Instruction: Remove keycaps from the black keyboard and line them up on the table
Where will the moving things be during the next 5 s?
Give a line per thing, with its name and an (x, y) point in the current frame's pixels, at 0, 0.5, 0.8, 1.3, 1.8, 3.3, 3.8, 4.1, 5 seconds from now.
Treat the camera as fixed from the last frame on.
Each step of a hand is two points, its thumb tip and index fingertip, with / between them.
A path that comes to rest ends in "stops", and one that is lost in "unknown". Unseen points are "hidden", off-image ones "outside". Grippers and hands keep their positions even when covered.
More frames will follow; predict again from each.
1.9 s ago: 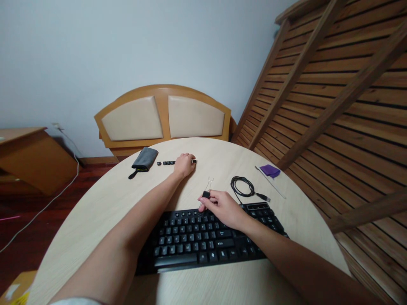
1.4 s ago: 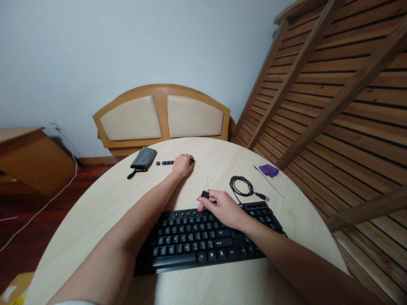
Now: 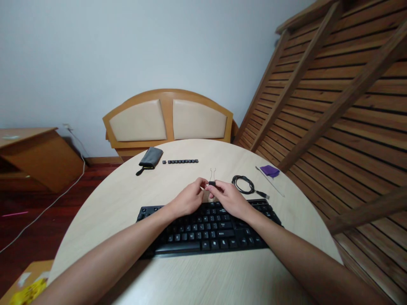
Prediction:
black binder clip: (212, 183) (213, 187) (217, 191) (207, 196) (207, 191) (212, 187) stops
black keycap: hidden hidden hidden hidden hidden (200, 204) (201, 205) (201, 205) (199, 195)
left hand: (203, 189)/(209, 187) (206, 205)/(210, 200) (203, 208)/(205, 206) (198, 209)/(200, 208) (198, 209)/(200, 207) (201, 206)/(200, 201) (201, 207)/(206, 203) (201, 207)/(206, 205) (198, 195)/(201, 191)
right hand: (208, 186)/(210, 196) (209, 191)/(216, 201) (211, 195)/(214, 203) (201, 200)/(206, 208) (201, 196)/(204, 204) (204, 193)/(203, 202) stops

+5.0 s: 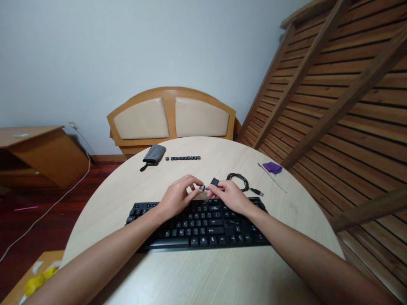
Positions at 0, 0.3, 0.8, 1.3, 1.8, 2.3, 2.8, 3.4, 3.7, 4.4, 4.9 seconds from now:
black keycap: (202, 187) (203, 167) (205, 155) (202, 156) stops
left hand: (200, 189)/(203, 186) (202, 169)/(202, 167) (205, 158)/(205, 157) (202, 158)/(202, 156) (202, 158)/(202, 157) (201, 158)/(202, 157) (199, 160)/(202, 154) (199, 198)/(203, 199) (202, 198)/(203, 201) stops

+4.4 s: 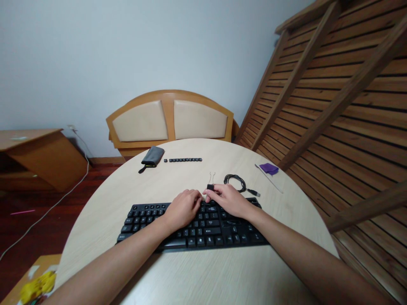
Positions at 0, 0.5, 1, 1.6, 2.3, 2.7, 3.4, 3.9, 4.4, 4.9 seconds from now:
black keycap: hidden hidden hidden hidden (208, 200) (207, 197) (207, 197) (207, 197) (208, 199) (208, 192)
left hand: (200, 199)/(200, 203) (201, 199)/(201, 202) (200, 199)/(201, 201) (201, 199)/(201, 200) (207, 203)/(204, 202) (205, 199)/(204, 200) (205, 198)/(207, 195) (204, 199)/(211, 195) (206, 201)/(212, 197) (205, 195)/(209, 191)
right hand: (206, 191)/(206, 202) (205, 191)/(206, 202) (206, 191)/(210, 199) (205, 197)/(211, 202) (207, 188)/(207, 194) (207, 187)/(206, 191) (207, 185)/(207, 193) stops

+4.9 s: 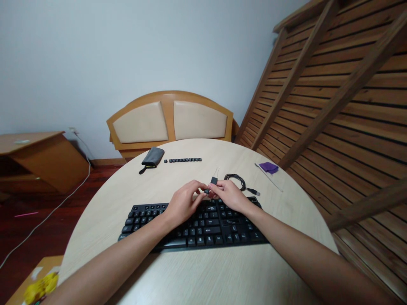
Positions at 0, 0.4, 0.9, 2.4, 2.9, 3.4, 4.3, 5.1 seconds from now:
black keycap: (207, 191) (203, 165) (203, 159) stops
left hand: (204, 195)/(208, 191) (202, 166)/(204, 164) (204, 160)/(206, 159) (201, 161)/(204, 157) (202, 177)/(208, 174) (204, 204)/(210, 201) (206, 204)/(209, 201) (210, 200)/(209, 199)
right hand: (207, 185)/(207, 194) (206, 187)/(206, 194) (206, 187)/(205, 195) (206, 187)/(205, 195) (209, 185)/(210, 195) (210, 191)/(211, 200) (210, 192)/(216, 201) (209, 187)/(208, 192)

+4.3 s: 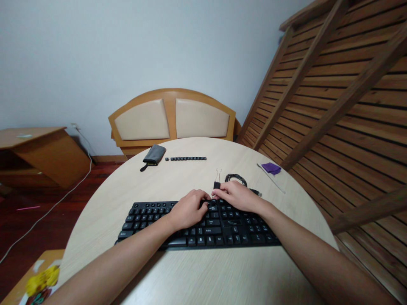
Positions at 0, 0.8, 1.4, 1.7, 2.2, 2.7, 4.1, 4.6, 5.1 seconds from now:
black keycap: hidden (210, 196) (210, 196) (210, 195) (211, 197) (209, 162) (206, 158) stops
left hand: (207, 203)/(211, 201) (211, 200)/(210, 198) (210, 200)/(211, 193) (210, 199)/(213, 193) (212, 201)/(217, 198) (208, 165)/(209, 161) (207, 159)/(207, 158) (206, 159)/(207, 157) (208, 169)/(212, 168)
right hand: (212, 192)/(218, 200) (211, 186)/(209, 191) (211, 186)/(210, 193) (210, 185)/(210, 192) (209, 187)/(213, 195) (210, 187)/(213, 195) (208, 188)/(211, 197) (209, 188)/(211, 197) (215, 185)/(217, 192)

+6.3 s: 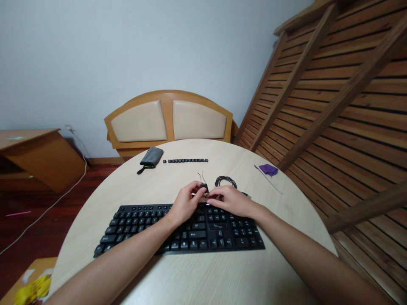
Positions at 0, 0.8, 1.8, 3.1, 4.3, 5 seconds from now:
black keycap: hidden hidden (208, 203) (205, 200) (211, 161) (209, 159)
left hand: (207, 189)/(206, 192) (207, 198)/(204, 203) (206, 191)/(202, 196) (204, 190)/(200, 195) stops
right hand: (207, 201)/(206, 202) (211, 207)/(207, 205) (209, 209)/(205, 192) (207, 204)/(202, 201) (211, 162)/(210, 161) (210, 162)/(209, 160)

